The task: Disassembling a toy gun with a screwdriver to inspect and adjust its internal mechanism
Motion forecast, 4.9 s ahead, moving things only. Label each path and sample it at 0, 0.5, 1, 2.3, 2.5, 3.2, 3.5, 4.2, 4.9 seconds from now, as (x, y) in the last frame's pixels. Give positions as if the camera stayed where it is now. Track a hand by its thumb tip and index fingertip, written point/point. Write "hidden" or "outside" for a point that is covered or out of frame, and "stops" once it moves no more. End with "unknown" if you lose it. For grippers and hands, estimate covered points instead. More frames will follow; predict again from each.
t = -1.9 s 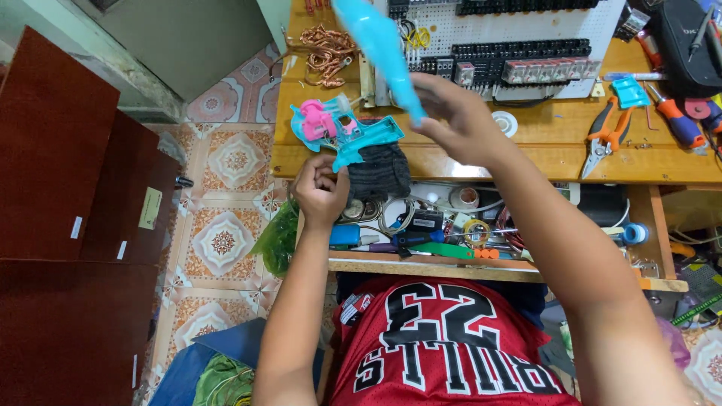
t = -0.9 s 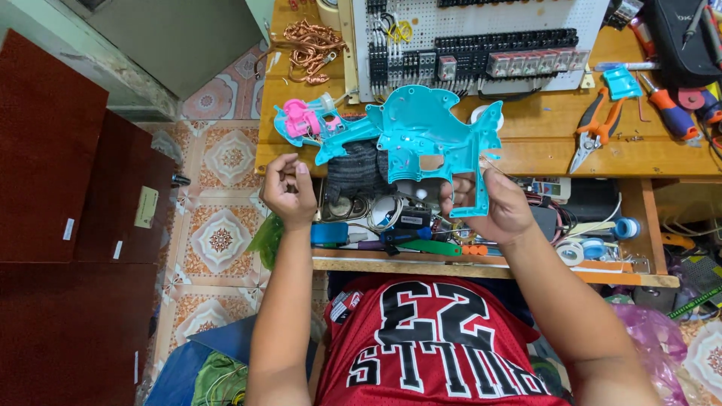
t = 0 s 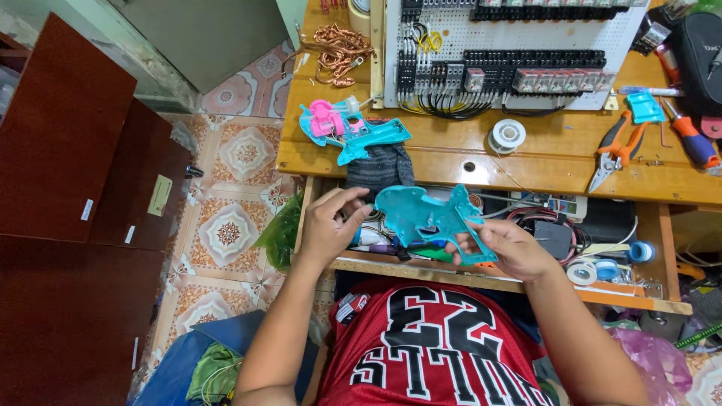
turquoise toy gun half with pink mechanism: (347, 130) (347, 130) (347, 128) (401, 146) (403, 146) (400, 148) (399, 148) (397, 147) (393, 151)
left hand: (369, 205)/(367, 192) (316, 159)/(299, 139) (325, 139)/(293, 92) (383, 163)/(356, 105) (383, 161)/(356, 108) (377, 148)/(359, 115) (376, 148)/(359, 116) (375, 147)/(356, 113) (369, 150)/(352, 114)
right hand: (480, 234)/(458, 232) (478, 216)/(456, 228) (498, 226)/(489, 204) (469, 158)/(467, 135) (471, 158)/(467, 138) (465, 154)/(462, 142) (464, 155)/(462, 143) (463, 161)/(461, 142) (457, 171)/(461, 149)

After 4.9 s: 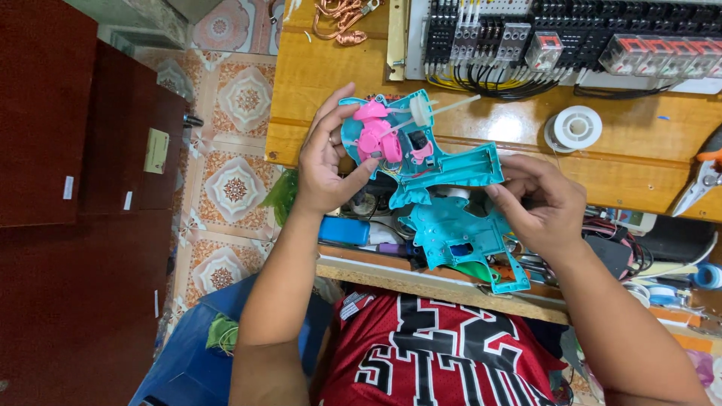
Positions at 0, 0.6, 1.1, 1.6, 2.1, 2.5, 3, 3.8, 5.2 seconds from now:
turquoise toy gun half with pink mechanism: (411, 149) (411, 149) (416, 145) (416, 145) (415, 147) (413, 150) (412, 153) (407, 161) (399, 171)
left hand: (378, 159)/(356, 108) (377, 158)/(356, 108) (368, 157)/(356, 108) (369, 166)/(358, 111) (369, 169)/(357, 111) (373, 182)/(358, 112) (393, 193)/(359, 111) (381, 184)/(349, 110) (373, 206)/(347, 120)
right hand: (494, 184)/(504, 156) (494, 185)/(504, 157) (507, 170)/(505, 148) (508, 173)/(509, 149) (505, 173)/(506, 153) (500, 176)/(503, 157) (498, 175)/(501, 153) (492, 188)/(491, 169) (488, 201)/(491, 189)

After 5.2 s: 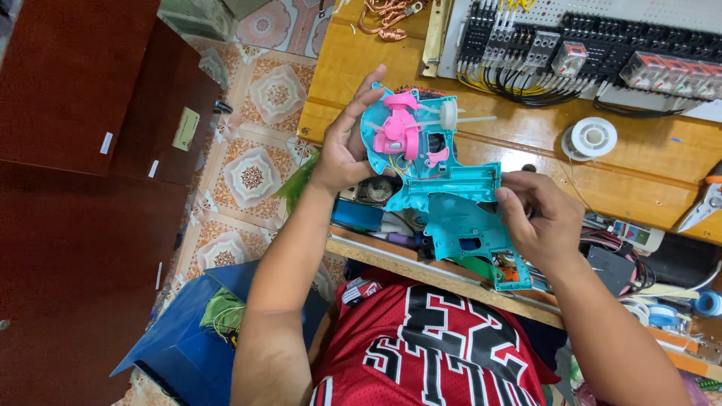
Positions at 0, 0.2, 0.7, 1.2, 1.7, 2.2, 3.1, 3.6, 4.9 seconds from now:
turquoise toy gun half with pink mechanism: (422, 149) (423, 151) (424, 146) (424, 144) (427, 140) (426, 132) stops
left hand: (395, 175)/(383, 91) (397, 168)/(386, 96) (399, 166)/(381, 88) (401, 160)/(382, 87) (405, 161)/(385, 88) (401, 166)/(385, 101) (392, 119)/(388, 106) (391, 116)/(388, 105) (387, 127)/(380, 88)
right hand: (501, 190)/(506, 180) (503, 186)/(506, 178) (502, 182)/(502, 168) (503, 183)/(505, 166) (507, 183)/(508, 160) (507, 181)/(510, 160) (498, 186)/(508, 169) (491, 189)/(500, 171) (500, 182)/(509, 167)

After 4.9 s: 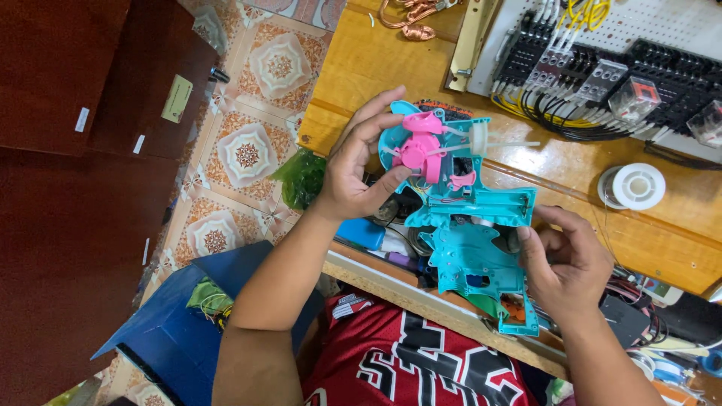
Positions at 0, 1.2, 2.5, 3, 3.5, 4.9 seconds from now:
turquoise toy gun half with pink mechanism: (449, 169) (445, 158) (431, 158) (420, 148) (418, 141) (425, 152)
left hand: (405, 167)/(401, 118) (410, 154)/(397, 108) (394, 134)/(391, 99) (390, 119)/(388, 86) (380, 115)/(373, 81) (381, 202)/(363, 154)
right hand: (525, 229)/(537, 213) (549, 229)/(565, 200) (539, 231)/(549, 204) (523, 249)/(536, 223) (568, 252)/(575, 236) (662, 388)/(674, 368)

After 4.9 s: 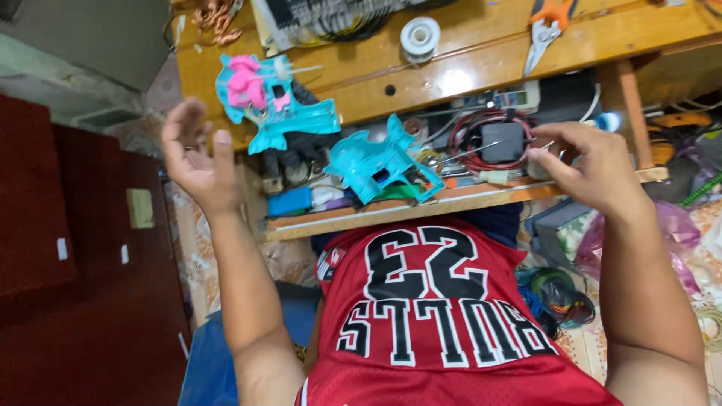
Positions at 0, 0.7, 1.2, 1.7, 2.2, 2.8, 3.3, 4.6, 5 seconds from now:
red AA battery: hidden hidden hidden hidden hidden (286, 114) (386, 60) hidden hidden
bunch of red AA batteries: hidden hidden hidden hidden outside (284, 120) (240, 171) (233, 145) (243, 145)
left hand: (218, 132)/(185, 108) outside outside outside outside (289, 111)/(301, 102) (211, 145)/(235, 156) (254, 121)/(233, 115) (256, 126)/(243, 113)
right hand: (531, 154)/(533, 137) (459, 155)/(457, 135) (500, 135)/(500, 124) (498, 133)/(498, 121) (490, 126)/(486, 118) (278, 141)/(260, 87) (373, 70)/(371, 61) (288, 104)/(280, 99) (294, 120)/(291, 113)

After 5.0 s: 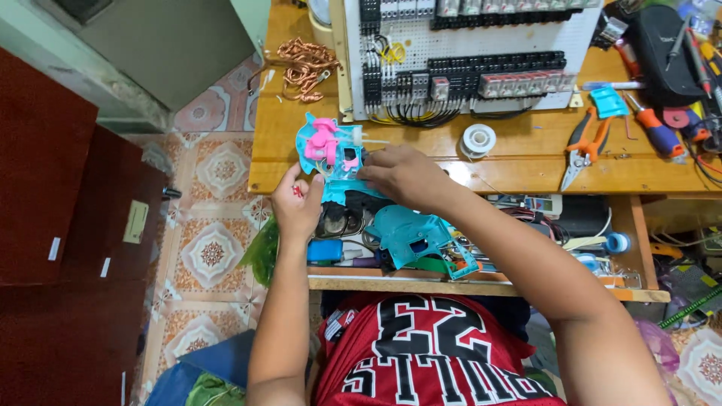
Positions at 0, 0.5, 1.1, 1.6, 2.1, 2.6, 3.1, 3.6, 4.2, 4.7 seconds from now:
bunch of red AA batteries: (298, 192) (297, 190) (295, 192) (324, 221) (364, 261) (300, 220) (314, 215) (334, 228) (343, 240) (333, 235)
left hand: (317, 179)/(305, 164) (319, 179)/(303, 163) (314, 176)/(300, 160) (376, 276)/(370, 204) (393, 258)/(385, 209) (334, 205)/(300, 185) (342, 201)/(321, 185) (351, 230)/(329, 183) (378, 228)/(372, 210) (365, 213)/(356, 206)
right hand: (366, 184)/(363, 177) (387, 210)/(363, 181) (383, 209)/(365, 177) (369, 261)/(356, 251) (376, 261)/(375, 258) (376, 201)/(367, 174) (373, 202)/(364, 180) (372, 219)/(364, 198) (384, 222)/(381, 212) (382, 218)/(382, 203)

